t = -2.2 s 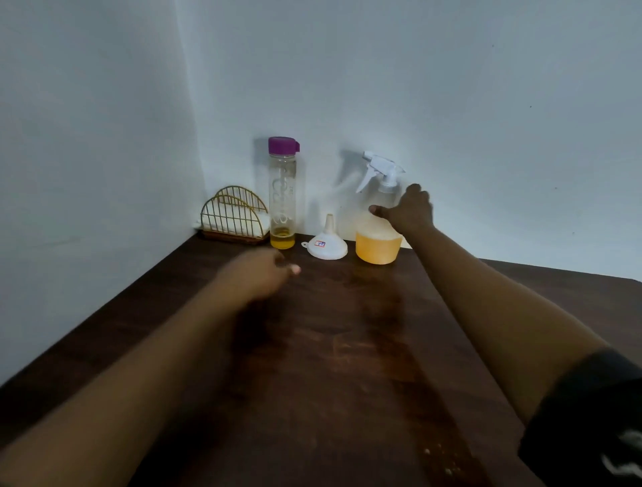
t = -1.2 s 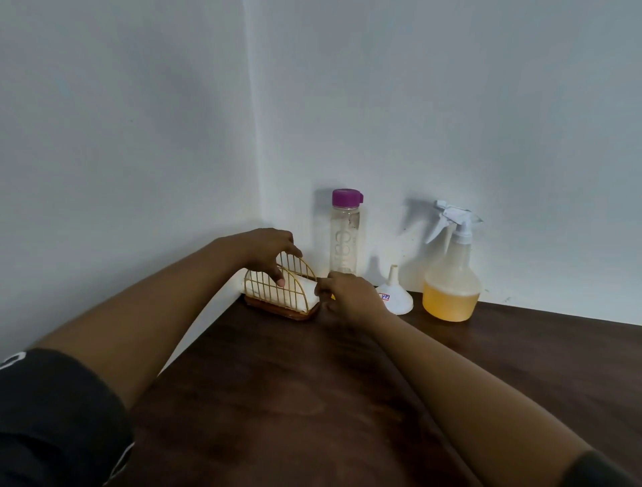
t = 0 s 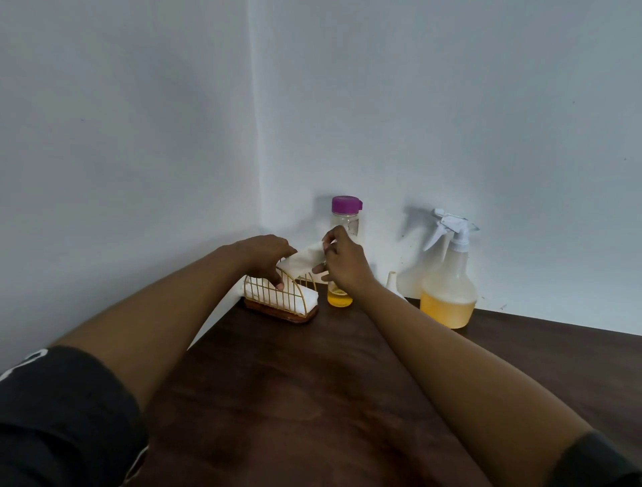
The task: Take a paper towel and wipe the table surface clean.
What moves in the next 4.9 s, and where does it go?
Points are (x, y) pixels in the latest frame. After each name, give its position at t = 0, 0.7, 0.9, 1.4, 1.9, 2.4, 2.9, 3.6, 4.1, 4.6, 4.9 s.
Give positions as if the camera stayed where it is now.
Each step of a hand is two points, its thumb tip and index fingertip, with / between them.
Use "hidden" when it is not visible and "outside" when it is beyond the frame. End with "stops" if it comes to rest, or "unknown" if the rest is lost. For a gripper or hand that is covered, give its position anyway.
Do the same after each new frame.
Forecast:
white paper towel: (303, 260) (381, 272) (420, 286) hidden hidden hidden hidden hidden outside outside outside
gold wire napkin holder with napkins: (281, 294) (299, 275) stops
left hand: (286, 284)/(297, 253) (308, 265)/(313, 229) (437, 280)/(432, 275) unknown
right hand: (329, 244)/(324, 242) (403, 248)/(397, 231) (446, 282)/(432, 248) outside unknown

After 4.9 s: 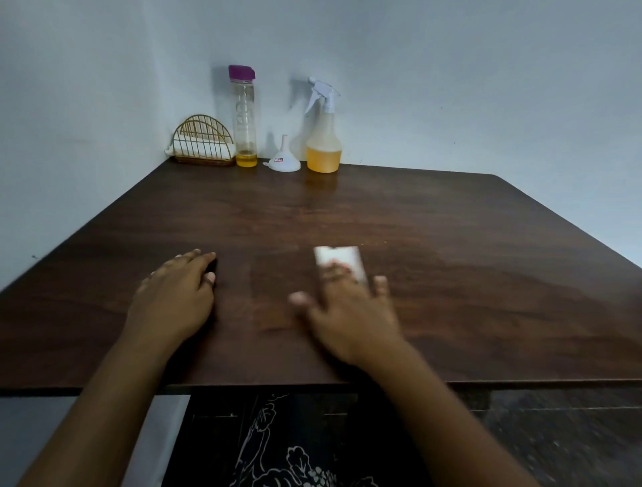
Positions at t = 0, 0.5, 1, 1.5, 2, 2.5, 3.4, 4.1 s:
white paper towel: (341, 266) (332, 249) (280, 240) (383, 235) (397, 229) (305, 218) (389, 203) (377, 193)
left hand: (208, 270)/(211, 246) (209, 270)/(211, 246) (214, 268)/(215, 243) (228, 264)/(222, 241) (229, 264)/(223, 241) (229, 256)/(223, 234) (210, 234)/(202, 217) (199, 222)/(193, 207)
right hand: (296, 294)/(328, 256) (295, 269)/(318, 239) (241, 262)/(265, 235) (344, 243)/(373, 225) (363, 236)/(384, 222) (276, 230)/(293, 213) (362, 208)/(382, 202) (350, 196)/(371, 191)

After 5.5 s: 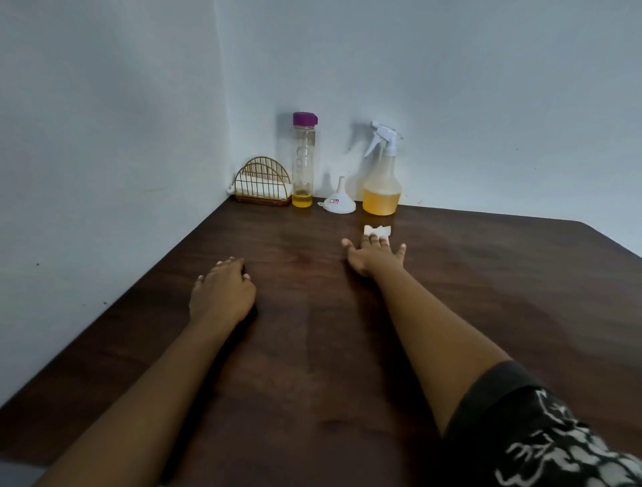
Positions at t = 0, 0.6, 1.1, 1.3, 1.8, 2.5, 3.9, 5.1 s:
white paper towel: (377, 235) (370, 265) (360, 300) (293, 325) (591, 358) (484, 298) (516, 247) (351, 230)
left hand: (244, 272)/(239, 253) (223, 292)/(212, 270) (216, 306)/(210, 281) (216, 314)/(210, 287) (307, 349)/(281, 309) (412, 317)/(380, 283) (427, 289)/(392, 254) (294, 266)/(276, 247)
right hand: (346, 240)/(370, 233) (335, 275)/(362, 261) (318, 323)/(350, 295) (233, 362)/(278, 316) (525, 361)/(561, 341) (443, 319)/(461, 292) (480, 247)/(506, 244) (329, 242)/(343, 231)

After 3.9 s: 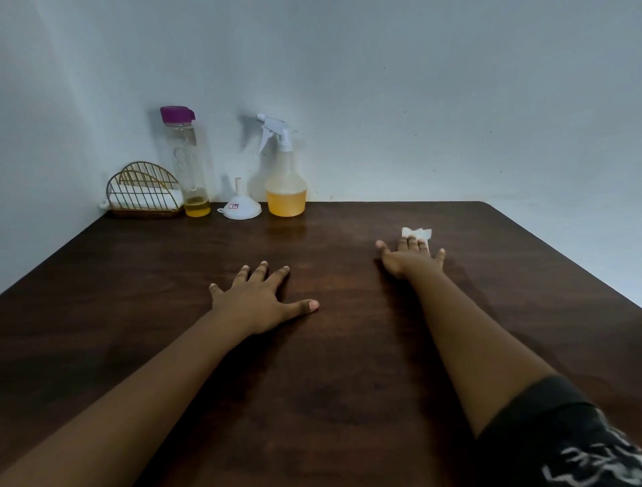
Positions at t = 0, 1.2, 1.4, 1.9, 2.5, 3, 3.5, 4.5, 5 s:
white paper towel: (416, 238) (243, 241) (330, 242) (193, 302) (535, 345) (429, 388) (223, 386) (308, 390) (351, 221)
left hand: (317, 303)/(288, 264) (171, 294)/(153, 272) (165, 293)/(155, 271) (96, 324)/(113, 302) (297, 365)/(285, 331) (291, 379)/(298, 345) (157, 364)/(191, 331) (304, 359)/(296, 372) (331, 224)/(346, 213)
right hand: (382, 243)/(410, 235) (213, 259)/(237, 242) (300, 254)/(325, 241) (143, 341)/(183, 299) (489, 365)/(510, 332) (359, 432)/(404, 366) (125, 473)/(197, 381) (319, 343)/(316, 335) (362, 197)/(360, 207)

